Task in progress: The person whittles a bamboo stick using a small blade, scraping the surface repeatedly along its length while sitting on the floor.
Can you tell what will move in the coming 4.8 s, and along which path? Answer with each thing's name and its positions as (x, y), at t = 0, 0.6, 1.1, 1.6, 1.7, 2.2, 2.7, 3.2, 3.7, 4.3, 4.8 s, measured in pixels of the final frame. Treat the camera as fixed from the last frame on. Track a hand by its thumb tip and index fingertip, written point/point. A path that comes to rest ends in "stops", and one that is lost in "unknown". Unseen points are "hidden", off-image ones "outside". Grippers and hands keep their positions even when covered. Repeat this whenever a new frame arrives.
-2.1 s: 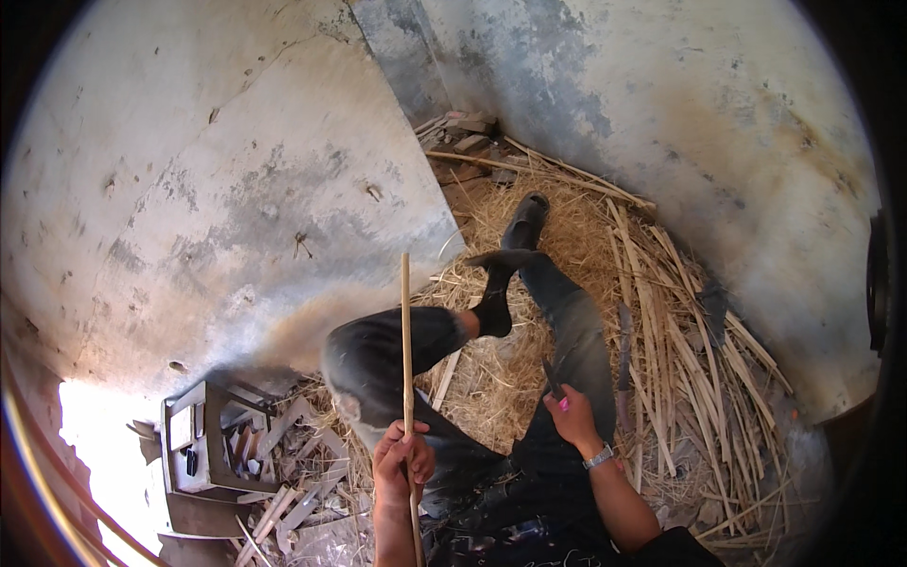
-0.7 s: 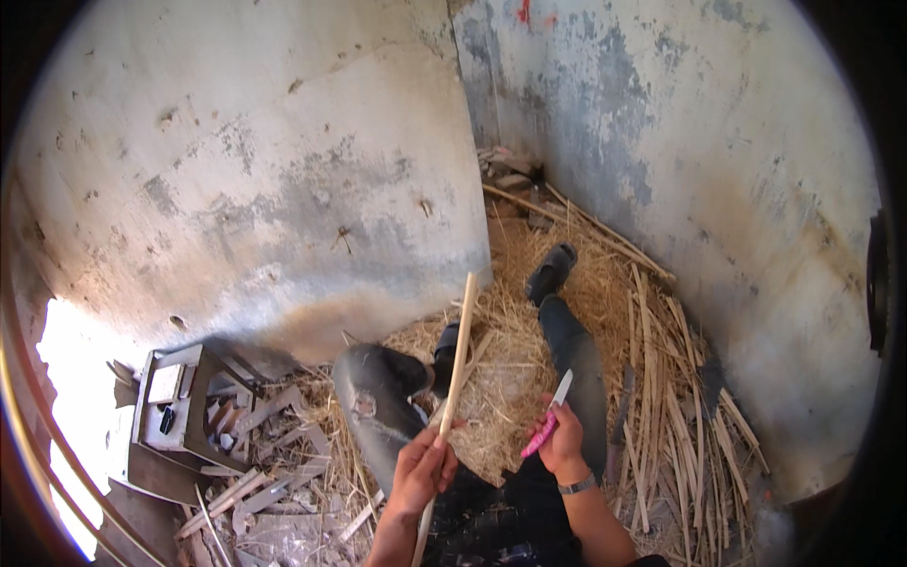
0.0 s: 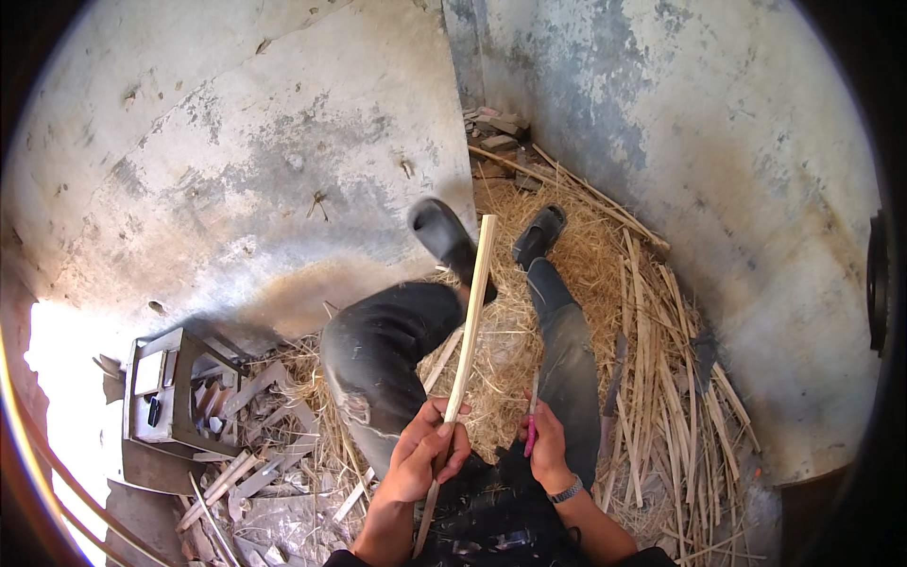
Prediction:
long pale bamboo stick: (458, 391) (467, 382) (514, 372) (530, 351) (534, 352) (530, 354) (538, 364) stops
small knife with pink handle: (533, 411) (580, 416) (584, 349) (562, 322) (577, 306) (560, 338) (622, 227) (598, 264) (581, 286) (555, 335) (574, 308)
left hand: (444, 419)/(468, 403) (455, 398)/(479, 394) (518, 376)/(527, 374) (530, 358)/(536, 355) (534, 361)/(539, 356) (527, 363)/(535, 357) (532, 376)/(534, 359) (541, 386)/(537, 362) (543, 380)/(540, 359) (537, 375)/(542, 359) (534, 374)/(544, 359)
right hand: (538, 407)/(528, 395) (589, 403)/(581, 392) (589, 349)/(595, 363) (555, 324)/(580, 329) (571, 305)/(594, 313) (562, 318)/(587, 325) (618, 233)/(636, 249) (601, 270)/(596, 250) (597, 298)/(578, 272) (578, 340)/(556, 313) (575, 341)/(553, 314)

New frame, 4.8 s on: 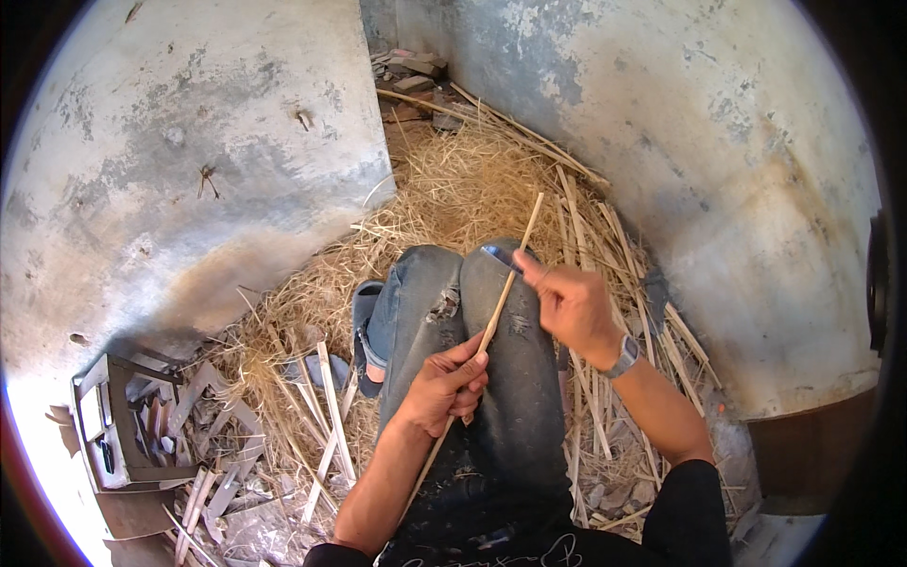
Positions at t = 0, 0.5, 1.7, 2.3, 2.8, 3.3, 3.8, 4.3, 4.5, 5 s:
long pale bamboo stick: (483, 344) (476, 344) (503, 336) (500, 330) (472, 337) (462, 341) (468, 335) (469, 338) (473, 334) (475, 330)
small knife with pink handle: (520, 269) (505, 300) (531, 318) (522, 314) (559, 268) (505, 271) (511, 271) (499, 244) (487, 306) (530, 245)
left hand: (480, 355)/(488, 332) (471, 349)/(491, 334) (509, 358)/(503, 329) (495, 359)/(490, 319) (474, 349)/(474, 358) (465, 349)/(463, 359) (471, 344)/(473, 358) (476, 344)/(477, 358) stops
right hand: (525, 309)/(495, 281) (523, 303)/(489, 280) (510, 322)/(532, 332) (509, 327)/(521, 328) (563, 267)/(558, 249) (514, 280)/(507, 251) (522, 283)/(511, 256) (515, 253)/(500, 225) (506, 314)/(485, 289) (535, 252)/(527, 227)

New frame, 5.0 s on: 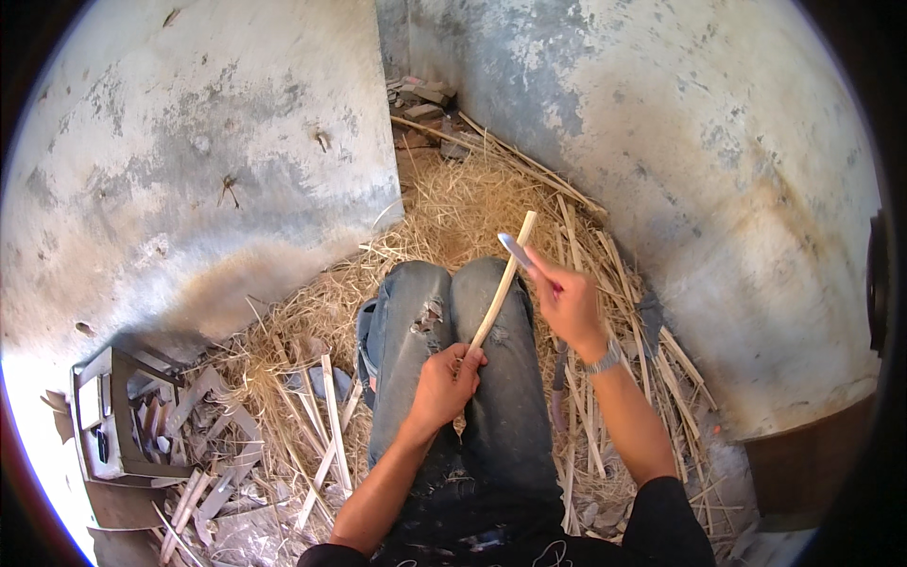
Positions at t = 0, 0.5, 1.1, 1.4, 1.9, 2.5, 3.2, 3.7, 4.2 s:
small knife with pink handle: (529, 265) (487, 303) (509, 233) (505, 255) (505, 309) (488, 322) (511, 248) (498, 346) (529, 233)
right hand: (533, 272)/(527, 249) (510, 311)/(486, 287) (520, 240)/(504, 217) (514, 263)/(498, 239) (517, 317)/(500, 297) (510, 330)/(487, 307) (523, 259)/(506, 237) (518, 353)/(499, 332) (531, 244)/(525, 217)

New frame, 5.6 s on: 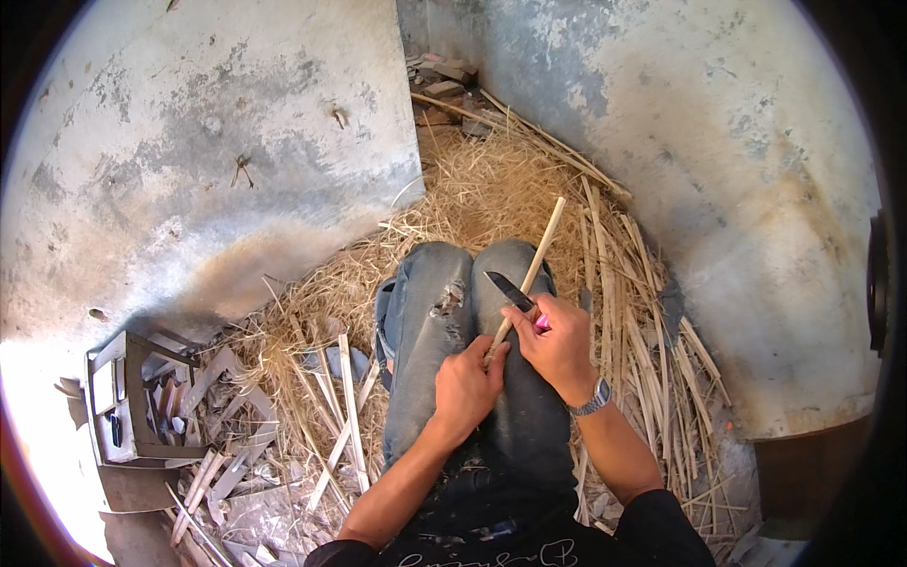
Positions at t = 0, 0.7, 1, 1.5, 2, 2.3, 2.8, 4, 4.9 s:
small knife with pink handle: (527, 306) (541, 270) (520, 307) (574, 288) (535, 321) (571, 322) (530, 323) (532, 326) (579, 241)
left hand: (504, 345)/(493, 351) (500, 344)/(496, 350) (506, 344)/(500, 349) (507, 342)/(504, 347) (506, 346)/(498, 348) (505, 342)/(502, 344) (507, 345)/(502, 342) (505, 345)/(508, 368) (501, 355)/(497, 378)
right hand: (508, 312)/(523, 303) (545, 281)/(542, 253) (533, 311)/(518, 286) (576, 293)/(572, 268) (513, 330)/(529, 323) (543, 327)/(550, 326) (522, 329)/(526, 314) (531, 327)/(554, 333) (572, 247)/(591, 263)

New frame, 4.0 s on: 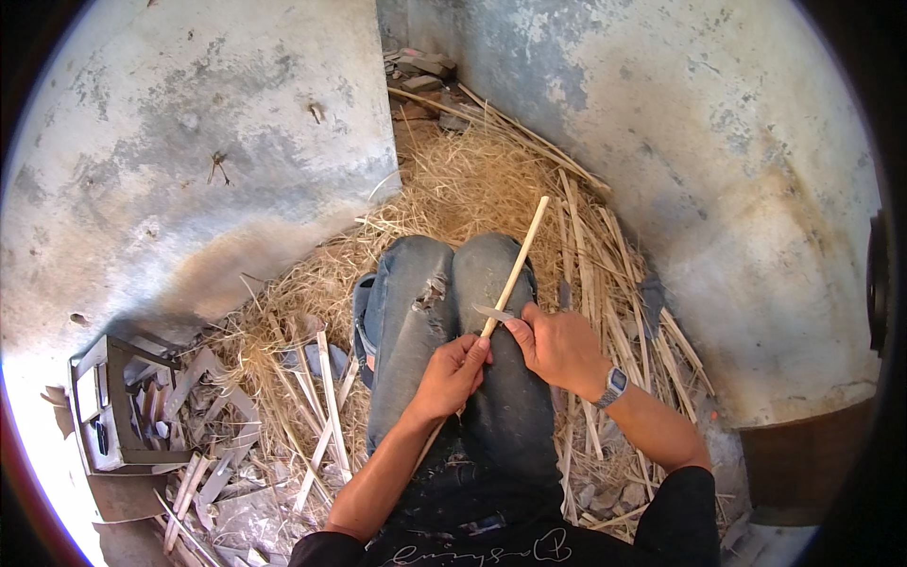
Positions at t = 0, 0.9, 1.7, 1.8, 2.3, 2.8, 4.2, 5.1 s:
small knife with pink handle: (512, 320) (558, 235) (523, 246) (529, 237) (516, 277) (513, 305) (524, 317) (552, 313)
right hand: (510, 322)/(534, 327) (551, 241)/(571, 256) (538, 248)/(527, 232) (541, 246)/(529, 232) (529, 274)/(518, 260) (525, 308)/(504, 291) (531, 312)/(521, 301) (550, 321)/(541, 316)

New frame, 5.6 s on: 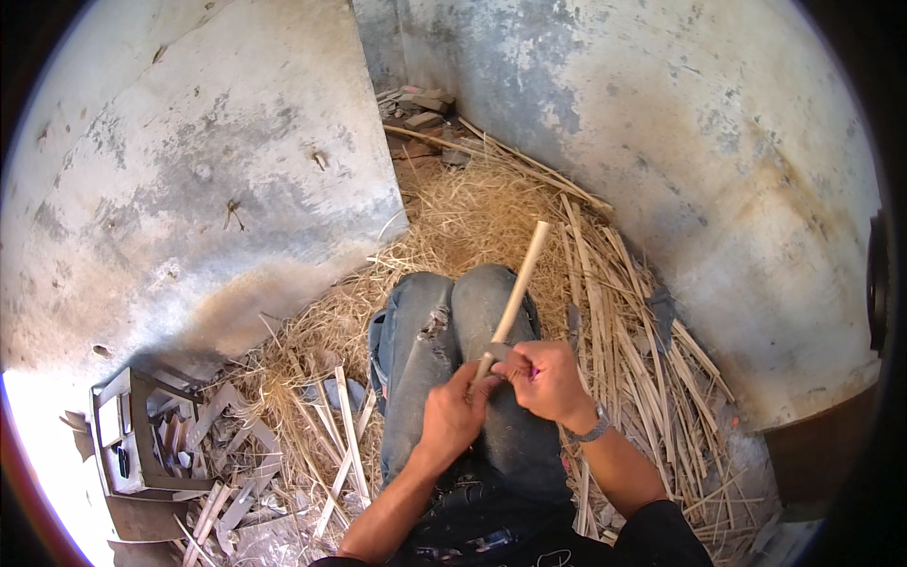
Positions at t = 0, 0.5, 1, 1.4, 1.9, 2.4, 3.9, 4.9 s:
long pale bamboo stick: (482, 371) (469, 357) (480, 389) (484, 380) (477, 376) (474, 373) (494, 370) (494, 368)
small knife with pink handle: (516, 360) (634, 277) (540, 313) (545, 308) (522, 277) (498, 342) (541, 267) (550, 337)
left hand: (491, 378)/(483, 369) (468, 361)/(484, 368) (470, 392)/(430, 349) (485, 383)/(489, 398) (475, 379)/(470, 400) (469, 373)/(469, 405) (485, 366)/(483, 402) (486, 366)/(486, 401)
right hand: (495, 366)/(527, 377) (612, 268)/(627, 256) (508, 328)/(511, 318) (544, 301)/(547, 319) (521, 277)/(537, 295) (498, 346)/(516, 359) (539, 271)/(553, 293) (529, 345)/(541, 355)

